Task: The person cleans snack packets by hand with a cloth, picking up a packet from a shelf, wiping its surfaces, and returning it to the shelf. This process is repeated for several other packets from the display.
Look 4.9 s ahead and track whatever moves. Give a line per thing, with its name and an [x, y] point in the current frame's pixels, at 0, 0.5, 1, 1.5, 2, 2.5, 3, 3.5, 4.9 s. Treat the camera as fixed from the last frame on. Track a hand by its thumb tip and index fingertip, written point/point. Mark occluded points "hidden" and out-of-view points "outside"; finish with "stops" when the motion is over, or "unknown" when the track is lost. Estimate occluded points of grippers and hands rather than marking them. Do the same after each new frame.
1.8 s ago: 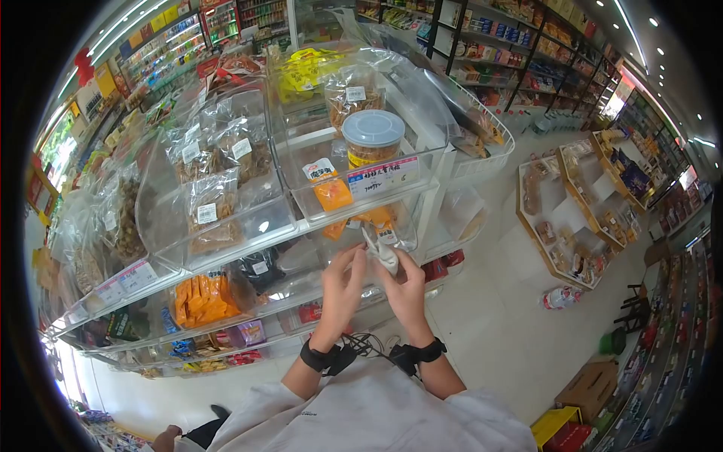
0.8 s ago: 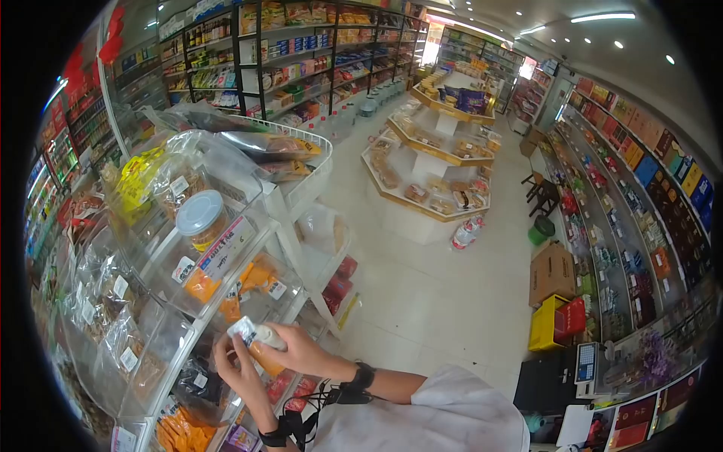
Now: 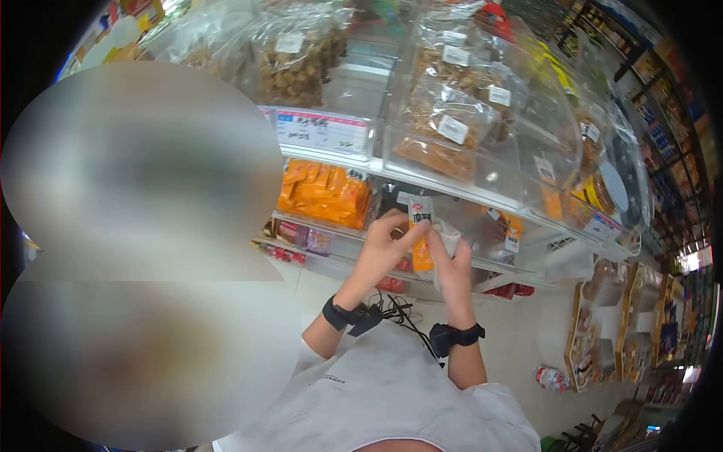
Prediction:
white cleaning cloth: [447, 240] [429, 244] [498, 271] [563, 311] [565, 301] [554, 270] [543, 257] [539, 259] [570, 291]
orange and white snack packet: [421, 234] [339, 186] hidden hidden hidden hidden hidden hidden hidden
orange and white snack packet: hidden hidden hidden hidden [500, 218] [540, 268] [526, 259] [527, 247] [542, 252]
left hand: [424, 223]/[420, 232] [346, 176]/[336, 171] [467, 215]/[473, 210] [508, 207]/[508, 193] [509, 224]/[509, 198] [530, 277]/[549, 245] [516, 276]/[537, 236] [527, 263]/[536, 227] [536, 251]/[532, 242]
right hand: [430, 233]/[428, 228] [425, 229]/[421, 225] [502, 259]/[496, 254] [570, 303]/[562, 297] [570, 300]/[569, 292] [558, 266]/[553, 255] [538, 249]/[540, 244] [556, 252]/[546, 238] [574, 286]/[573, 277]

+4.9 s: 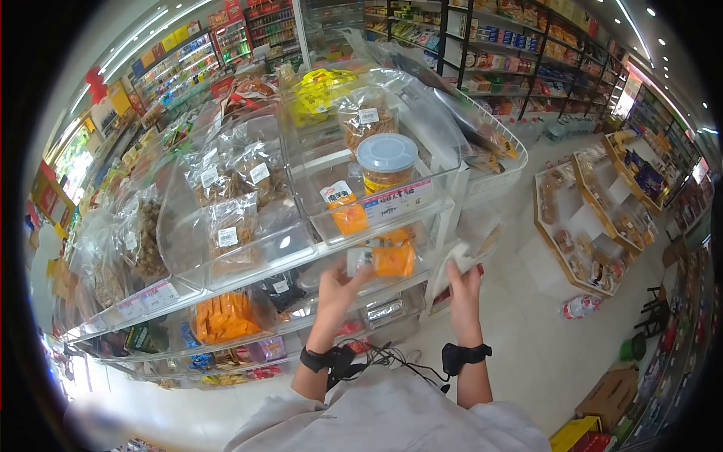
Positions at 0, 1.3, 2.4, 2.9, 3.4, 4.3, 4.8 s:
white cleaning cloth: [452, 267] [314, 290] [330, 303] [427, 288] [490, 281] [464, 292] [443, 268]
orange and white snack packet: [381, 261] [294, 304] [223, 310] hidden hidden hidden hidden
orange and white snack packet: hidden hidden hidden hidden hidden [403, 232] [399, 267]
left hand: [369, 267]/[366, 260] [284, 301]/[273, 286] [222, 297]/[219, 295] [389, 254]/[392, 252] [405, 236]/[401, 232] [399, 229]/[395, 222] [390, 267]/[389, 262]
right hand: [448, 261]/[448, 251] [304, 301]/[305, 291] [322, 297]/[326, 290] [438, 276]/[429, 268] [501, 273]/[492, 265] [475, 284]/[467, 276] [437, 275]/[446, 259]

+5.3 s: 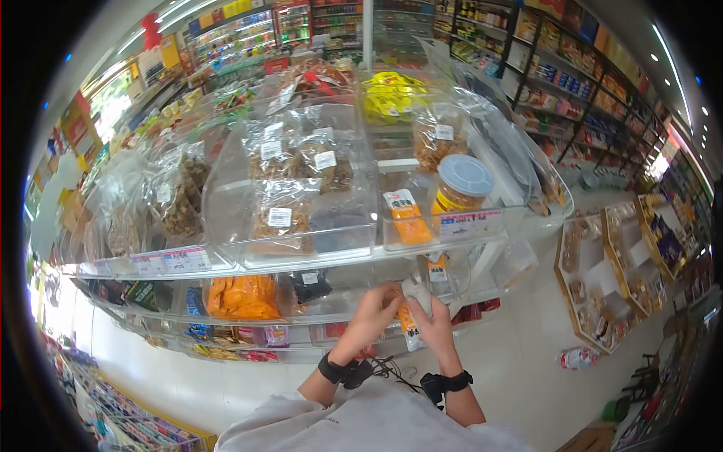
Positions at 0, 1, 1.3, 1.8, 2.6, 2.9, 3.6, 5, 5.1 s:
white cleaning cloth: [418, 296] [446, 294] [446, 294] [465, 291] [421, 291] [386, 313] [360, 308] [424, 315] [433, 315]
orange and white snack packet: [409, 323] [413, 308] [417, 325] [442, 311] [375, 293] [368, 305] [330, 300] hidden hidden
left hand: [399, 298]/[401, 292] [411, 308]/[410, 297] [423, 321]/[418, 321] [436, 325]/[432, 327] [363, 281]/[368, 282] [359, 291]/[360, 288] [332, 303]/[321, 285] [298, 266]/[302, 266] [335, 268]/[340, 267]
right hand: [409, 303]/[410, 292] [437, 294]/[439, 282] [436, 298]/[439, 292] [460, 291]/[457, 284] [413, 294]/[409, 285] [377, 309]/[373, 306] [348, 305]/[348, 301] [425, 304]/[418, 302] [435, 303]/[428, 299]

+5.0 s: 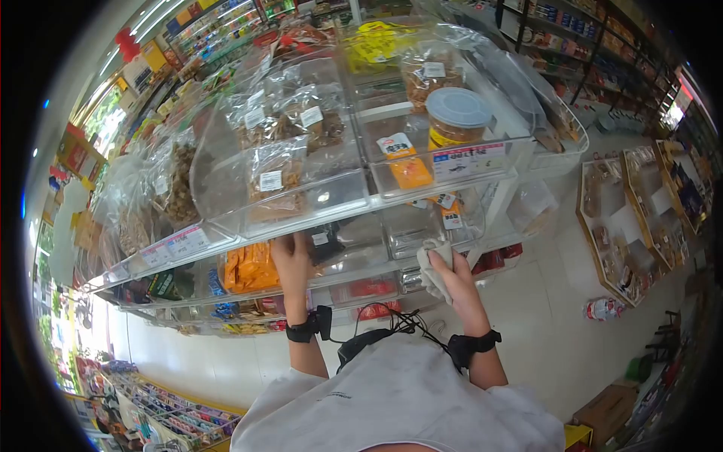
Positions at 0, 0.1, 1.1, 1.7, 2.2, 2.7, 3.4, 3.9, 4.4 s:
white cleaning cloth: [434, 266] [444, 265] [506, 259] [443, 251] [426, 256] [449, 237] [431, 248] [442, 243] [432, 255]
orange and white snack packet: hidden hidden [447, 196] [422, 236] [405, 251] [420, 269] [412, 238] [419, 256] [417, 243]
left hand: [298, 228]/[304, 228] [336, 224]/[342, 223] [439, 205]/[443, 195] [399, 248]/[394, 231] [397, 257]/[396, 253] [418, 273]/[415, 264] [414, 255]/[409, 225] [420, 269]/[421, 256] [404, 248]/[403, 239]
right hand: [433, 254]/[427, 251] [445, 252]/[438, 248] [528, 245]/[514, 242] [436, 241]/[430, 239] [422, 242]/[417, 238] [451, 224]/[445, 218] [431, 243]/[427, 232] [447, 234]/[436, 226] [423, 250]/[425, 241]

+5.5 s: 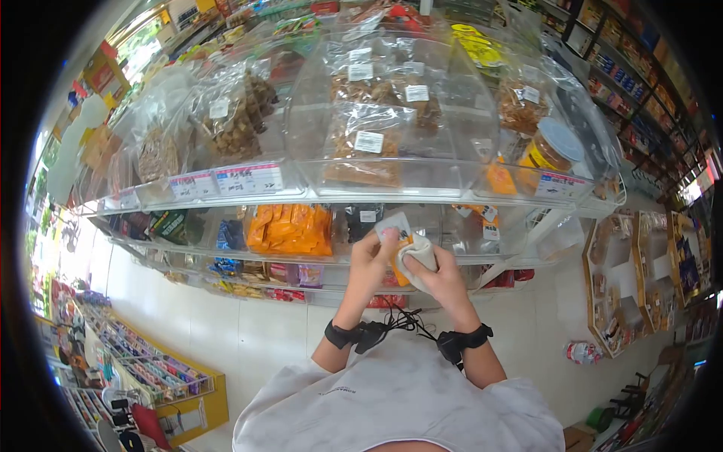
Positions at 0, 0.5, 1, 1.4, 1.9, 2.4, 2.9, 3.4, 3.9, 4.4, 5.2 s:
white cleaning cloth: [417, 258] [372, 244] [432, 250] [510, 268] [566, 295] [550, 280] [476, 236] [437, 234] [474, 231] [489, 245] [484, 224]
orange and white snack packet: [398, 246] [308, 226] hidden hidden hidden hidden hidden hidden hidden hidden hidden
orange and white snack packet: hidden hidden hidden hidden [485, 209] [512, 228] [455, 249] [399, 240] [457, 229] [479, 245] [454, 242]
left hand: [395, 233]/[403, 239] [303, 222]/[296, 214] [296, 203]/[290, 197] [452, 220]/[463, 211] [489, 217]/[488, 208] [514, 227]/[507, 222] [456, 246]/[451, 240] [398, 231]/[396, 225] [453, 241]/[454, 211] [480, 255]/[482, 240] [450, 238]/[442, 240]
right hand: [409, 255]/[407, 248] [360, 244]/[363, 239] [427, 240]/[425, 236] [516, 255]/[507, 251] [574, 287]/[564, 281] [566, 274]/[559, 265] [469, 234]/[465, 228] [434, 229]/[429, 225] [467, 239]/[470, 225] [496, 234]/[485, 226] [472, 225]/[474, 214]

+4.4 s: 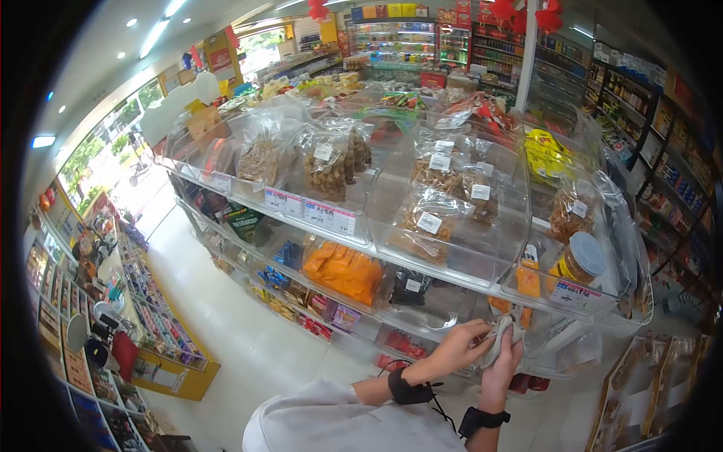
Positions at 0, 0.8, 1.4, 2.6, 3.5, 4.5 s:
white cleaning cloth: [503, 337] [503, 317] [475, 321] [454, 323] [444, 324] [561, 404]
orange and white snack packet: [494, 333] [473, 325] [464, 312] [434, 308] [344, 260] hidden
left hand: [490, 341]/[496, 330] [469, 320]/[464, 321] [472, 313]/[480, 323] [430, 313]/[437, 307] [349, 255]/[346, 249] [513, 315]/[515, 305]
right hand: [511, 329]/[506, 319] [492, 314]/[498, 306] [464, 332]/[474, 314] [443, 324]/[448, 314] [437, 321]/[441, 315] [564, 406]/[567, 393]

